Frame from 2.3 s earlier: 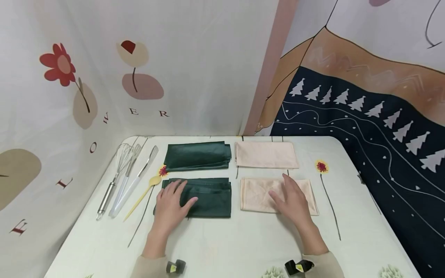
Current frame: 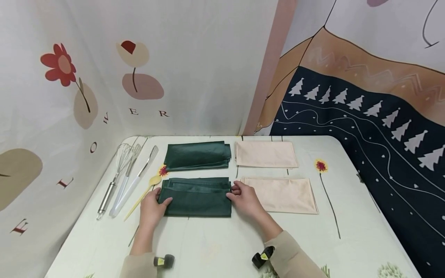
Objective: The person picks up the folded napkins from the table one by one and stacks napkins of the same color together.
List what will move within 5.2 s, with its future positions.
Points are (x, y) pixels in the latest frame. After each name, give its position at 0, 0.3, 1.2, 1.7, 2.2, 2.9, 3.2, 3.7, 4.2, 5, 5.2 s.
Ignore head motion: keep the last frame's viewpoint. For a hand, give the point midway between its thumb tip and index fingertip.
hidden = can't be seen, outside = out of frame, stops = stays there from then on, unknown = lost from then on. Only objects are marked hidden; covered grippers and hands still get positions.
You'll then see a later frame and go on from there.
folded dark green napkin: (196, 198) (196, 198) (196, 197) (195, 198) (195, 198) (195, 191) (197, 183) (200, 172) (201, 162) (200, 156) (200, 155)
left hand: (158, 194) (161, 196) (162, 194) (156, 192) (159, 198) (158, 191) (160, 184) (164, 173) (166, 164) (167, 154) (166, 152)
right hand: (224, 188) (221, 188) (213, 192) (217, 194) (213, 198) (223, 192) (226, 185) (226, 175) (223, 165) (225, 155) (223, 154)

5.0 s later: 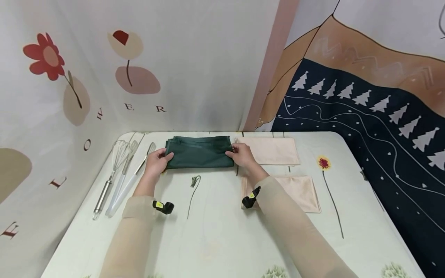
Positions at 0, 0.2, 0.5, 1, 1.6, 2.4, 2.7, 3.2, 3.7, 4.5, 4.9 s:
left hand: (165, 151) (164, 149) (164, 148) (162, 150) (160, 150) (185, 159) (192, 166) (199, 173) (205, 177) (221, 180) (230, 183)
right hand: (225, 152) (223, 151) (221, 149) (218, 149) (223, 146) (238, 154) (247, 161) (265, 165) (286, 167) (306, 174) (309, 180)

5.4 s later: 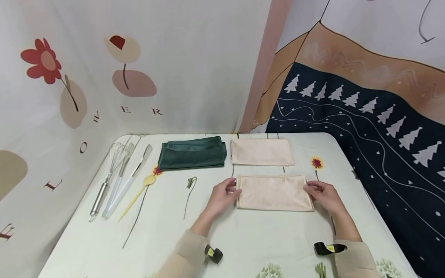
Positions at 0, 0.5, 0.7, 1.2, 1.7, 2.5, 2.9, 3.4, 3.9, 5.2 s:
folded pale pink napkin: (274, 193) (274, 193) (274, 193) (275, 192) (276, 193) (274, 193) (274, 195) (273, 196) (273, 191) (266, 167)
left hand: (233, 184) (234, 185) (235, 183) (241, 187) (246, 190) (239, 188) (239, 193) (238, 198) (238, 191) (231, 166)
right hand: (300, 185) (297, 191) (297, 191) (296, 190) (296, 190) (297, 190) (297, 200) (299, 206) (298, 199) (290, 172)

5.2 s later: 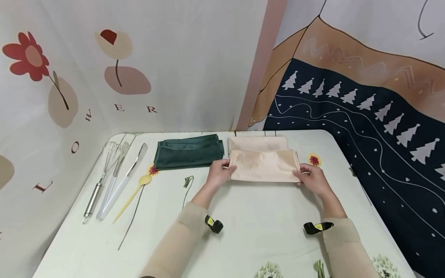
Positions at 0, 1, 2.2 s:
folded pale pink napkin: (264, 165) (260, 150) (260, 148)
left hand: (229, 164) (227, 150) (228, 146)
right hand: (288, 170) (283, 152) (284, 148)

